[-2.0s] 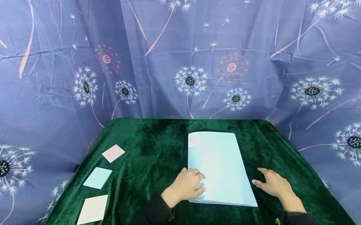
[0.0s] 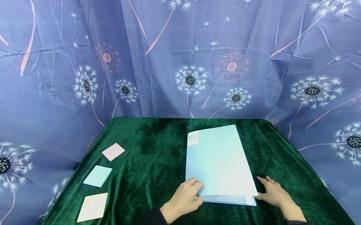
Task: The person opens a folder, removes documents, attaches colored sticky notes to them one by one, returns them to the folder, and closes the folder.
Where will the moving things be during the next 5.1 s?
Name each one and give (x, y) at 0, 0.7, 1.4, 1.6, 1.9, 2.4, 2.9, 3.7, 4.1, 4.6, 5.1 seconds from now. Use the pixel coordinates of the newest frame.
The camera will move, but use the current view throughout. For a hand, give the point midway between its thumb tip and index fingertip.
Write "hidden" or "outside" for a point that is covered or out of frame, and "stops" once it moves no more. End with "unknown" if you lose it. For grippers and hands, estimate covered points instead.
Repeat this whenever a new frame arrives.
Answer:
light blue folder: (217, 164) (214, 162) (198, 158) (194, 158) (188, 161) (185, 162) (184, 162) stops
left hand: (203, 192) (196, 186) (187, 179) (185, 178) (182, 177) (178, 175) (169, 170) (158, 167) (152, 170) (147, 175) (144, 180)

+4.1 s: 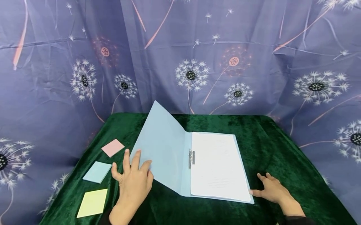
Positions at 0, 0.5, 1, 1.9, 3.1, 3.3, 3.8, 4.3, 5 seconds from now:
left hand: (151, 167) (146, 172) (144, 177) (146, 178) (171, 169) (177, 166) (185, 161) stops
right hand: (256, 183) (256, 183) (256, 183) (256, 183) (247, 182) stops

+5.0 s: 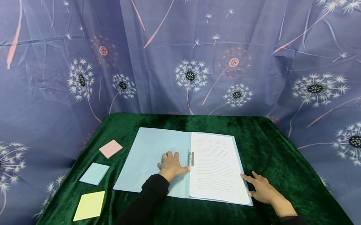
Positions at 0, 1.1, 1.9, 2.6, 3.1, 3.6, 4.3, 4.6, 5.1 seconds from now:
light blue folder: (183, 162) (183, 162) (183, 162) (180, 164) (180, 161) (177, 154) stops
stack of white printed documents: (215, 166) (215, 166) (215, 167) (218, 169) (220, 170) stops
left hand: (186, 161) (182, 175) (172, 191) (172, 191) (171, 186) (168, 178) (166, 177) (165, 176) (158, 183)

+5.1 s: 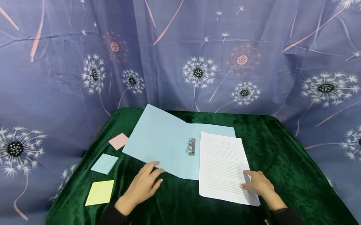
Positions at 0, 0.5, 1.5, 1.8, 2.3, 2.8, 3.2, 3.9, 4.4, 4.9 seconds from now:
yellow sticky note pad: (100, 193) (100, 193) (101, 192) (100, 192) (97, 187) (119, 174) (152, 165) (189, 164) (198, 166) (202, 168)
left hand: (165, 176) (128, 174) (106, 189) (107, 191) (103, 182) (125, 172) (155, 166) (192, 162) (201, 164) (201, 166)
right hand: (245, 180) (246, 180) (246, 180) (246, 180) (246, 180) (246, 180) (246, 179) (210, 161) (208, 163) (213, 160)

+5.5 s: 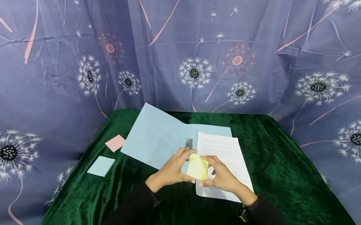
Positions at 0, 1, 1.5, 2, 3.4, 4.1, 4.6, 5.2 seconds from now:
yellow sticky note pad: (198, 167) (196, 167) (196, 169) (193, 171) (193, 174) (193, 174) stops
single yellow sticky note: hidden hidden (198, 162) (197, 163) (204, 165) (207, 164) (210, 163) (211, 163)
left hand: (198, 166) (195, 160) (194, 159) (195, 161) (192, 166) (191, 167) (190, 167) (188, 169)
right hand: (202, 169) (205, 170) (206, 164) (205, 168) (212, 162) (215, 161) (219, 162) (220, 162)

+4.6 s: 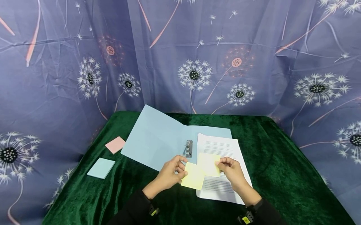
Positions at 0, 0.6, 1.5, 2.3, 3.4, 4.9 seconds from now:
yellow sticky note pad: (193, 176) (191, 178) (184, 193) (178, 203) (178, 207) (178, 207)
single yellow sticky note: (210, 164) (212, 165) (218, 167) (222, 169) (223, 177) (223, 178)
left hand: (190, 168) (188, 170) (180, 184) (180, 193) (198, 205) (195, 207)
right hand: (219, 163) (220, 164) (227, 166) (230, 171) (229, 184) (222, 183)

